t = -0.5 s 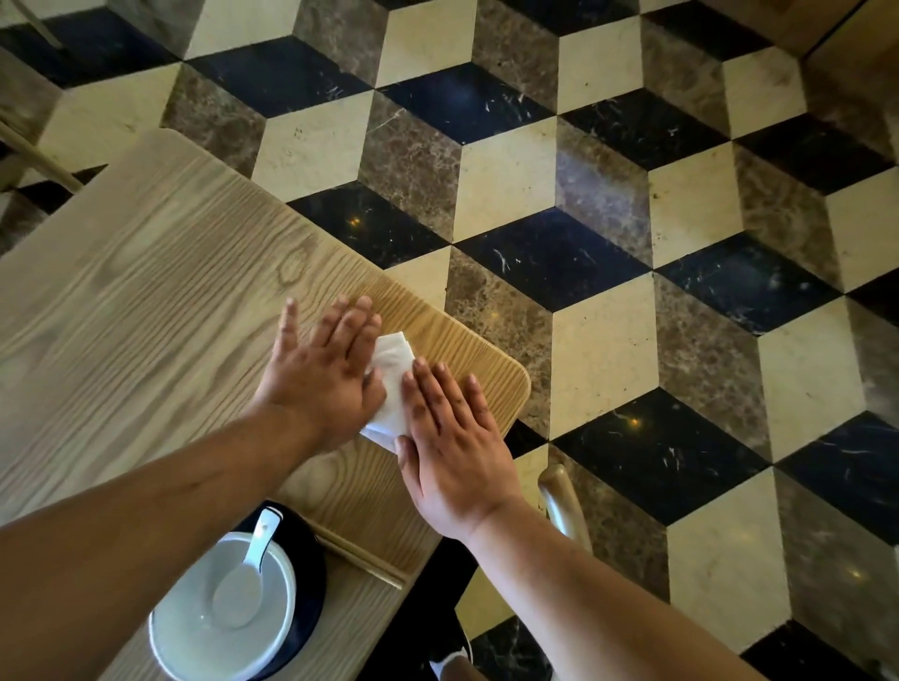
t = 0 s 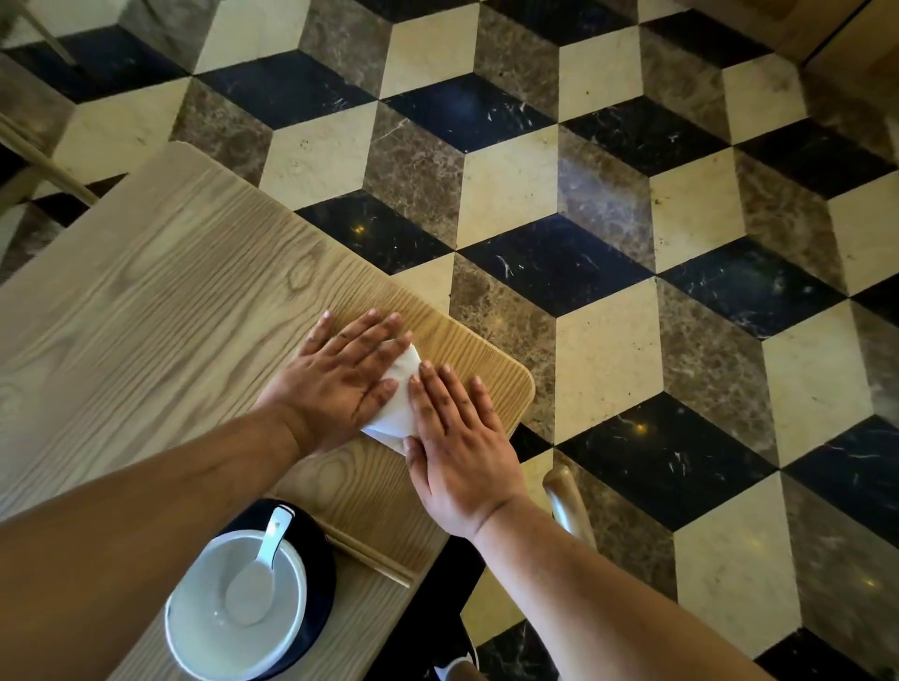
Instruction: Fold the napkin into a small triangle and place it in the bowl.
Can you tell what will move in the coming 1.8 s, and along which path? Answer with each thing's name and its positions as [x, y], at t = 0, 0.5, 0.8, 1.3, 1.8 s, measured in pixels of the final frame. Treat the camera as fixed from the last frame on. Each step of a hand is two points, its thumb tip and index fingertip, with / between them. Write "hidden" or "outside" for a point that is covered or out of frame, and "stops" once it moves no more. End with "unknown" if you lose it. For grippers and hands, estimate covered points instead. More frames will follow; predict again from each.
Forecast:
white paper napkin: [399, 400] [390, 427] [390, 427] hidden hidden
left hand: [393, 379]/[406, 333] [272, 388]/[248, 315] unknown
right hand: [410, 437]/[422, 377] [273, 375]/[336, 298] unknown

